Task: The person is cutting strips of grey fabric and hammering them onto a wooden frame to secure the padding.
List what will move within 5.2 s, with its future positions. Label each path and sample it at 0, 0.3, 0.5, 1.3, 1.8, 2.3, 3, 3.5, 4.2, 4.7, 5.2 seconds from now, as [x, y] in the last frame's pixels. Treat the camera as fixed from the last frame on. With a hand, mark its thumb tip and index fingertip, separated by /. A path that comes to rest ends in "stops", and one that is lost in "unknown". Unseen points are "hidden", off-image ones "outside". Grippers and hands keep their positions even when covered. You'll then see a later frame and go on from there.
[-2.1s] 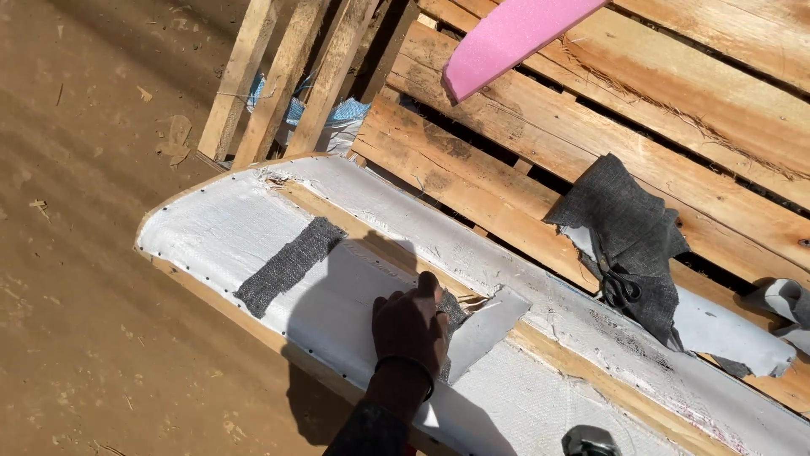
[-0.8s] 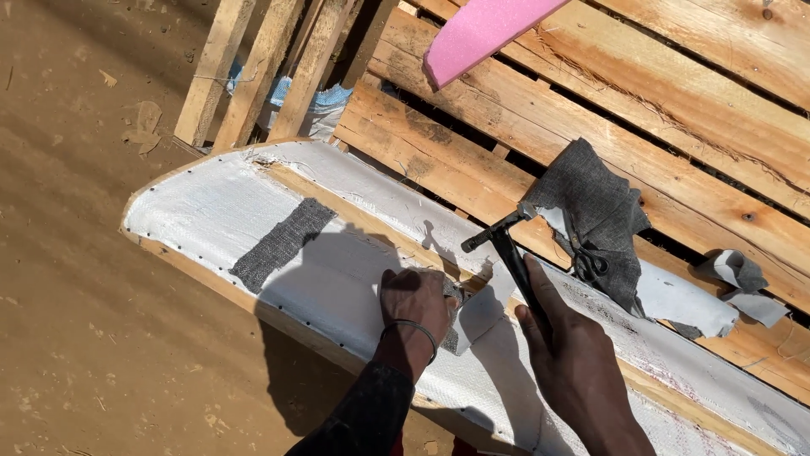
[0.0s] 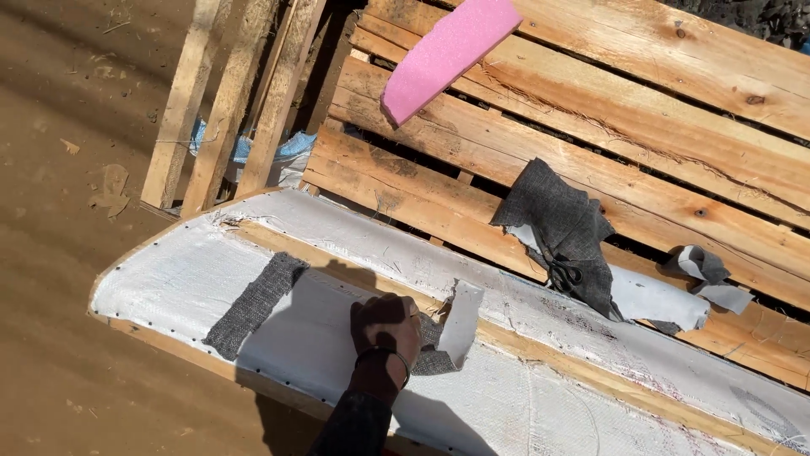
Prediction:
black metal hammer: [465, 297] [460, 300] [455, 303] [486, 288] [562, 410] [468, 302] [451, 309] [487, 315] [442, 309] [487, 311] [534, 314]
long grey fabric strip: [448, 339] [448, 335] [437, 346] [443, 342] [463, 337] [444, 324] [439, 320] [453, 310] [427, 278] [443, 282] [448, 289]
left hand: [367, 301]/[376, 313] [365, 306]/[378, 306] [417, 318]/[412, 302] [415, 324]/[403, 306] [385, 300]/[379, 297] [413, 309]/[415, 311] [415, 309]/[418, 309] [412, 304]/[425, 288] [412, 248]/[417, 252] [435, 314]/[424, 263] [439, 312]/[443, 286]

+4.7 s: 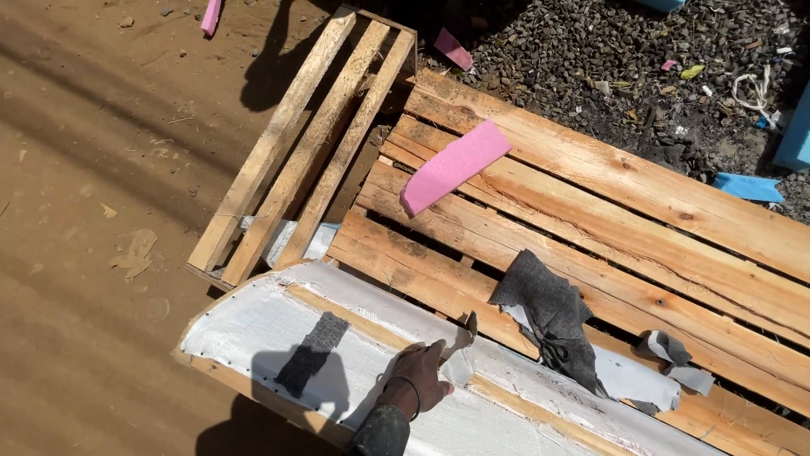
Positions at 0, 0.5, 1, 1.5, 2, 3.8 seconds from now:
black metal hammer: [509, 378] [547, 381] [452, 335] [474, 365] [485, 376] [569, 436]
long grey fabric strip: [459, 357] [463, 364] [466, 347] [450, 388] [455, 385] [463, 386]
left hand: [453, 387]/[443, 339] [456, 385]/[458, 362] [438, 374]/[445, 371] [432, 388]/[441, 386] [451, 418]/[437, 404] [461, 414]/[469, 407]

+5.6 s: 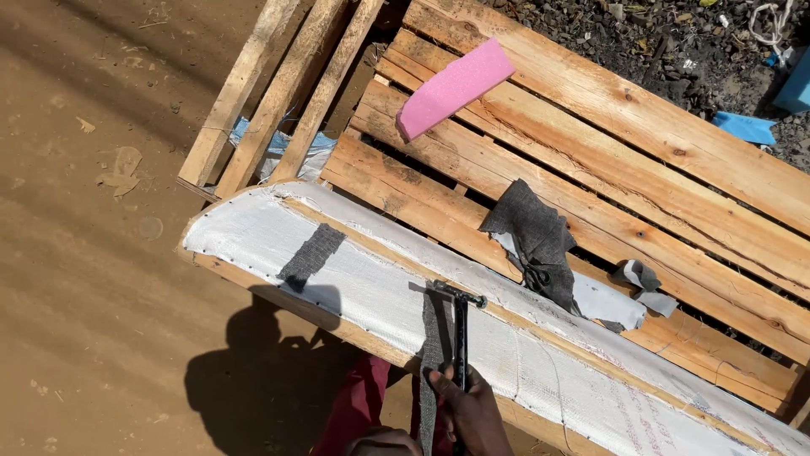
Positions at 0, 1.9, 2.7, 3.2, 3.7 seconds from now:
black metal hammer: [461, 332] [515, 371] [495, 367] [508, 393] hidden
long grey fabric strip: [434, 355] [431, 322] stops
left hand: [423, 444]/outside [422, 346]/[402, 342] [427, 356]/[410, 355] [427, 353]/[418, 343] [416, 351]/[409, 346]
right hand: [435, 366]/[445, 373] [526, 441]/[536, 390] [511, 442]/[523, 391] [505, 451]/[512, 404] unknown

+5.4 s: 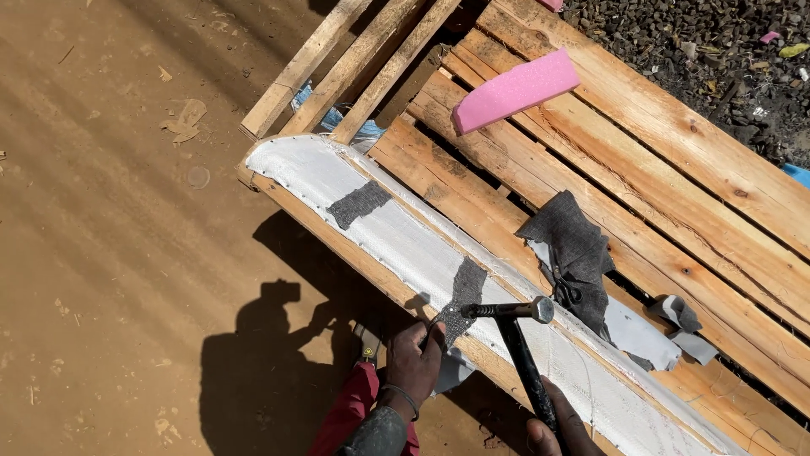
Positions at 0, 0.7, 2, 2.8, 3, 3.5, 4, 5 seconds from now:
black metal hammer: [520, 355] [529, 354] [512, 401] [500, 416] [494, 414] [488, 412] [482, 402] [488, 411]
long grey fabric strip: [459, 304] [458, 314] [451, 308] [434, 307] [427, 314] stops
left hand: [444, 323]/[442, 345] [444, 327]/[442, 343] [438, 328]/[416, 317] [415, 345]/[397, 328] [404, 345]/[384, 342] [409, 356]/[390, 325] [407, 353]/[389, 326] [397, 347]/[375, 344]
right hand: [529, 422]/[538, 386] [536, 418]/[548, 374] [511, 453]/outside outside outside outside outside outside

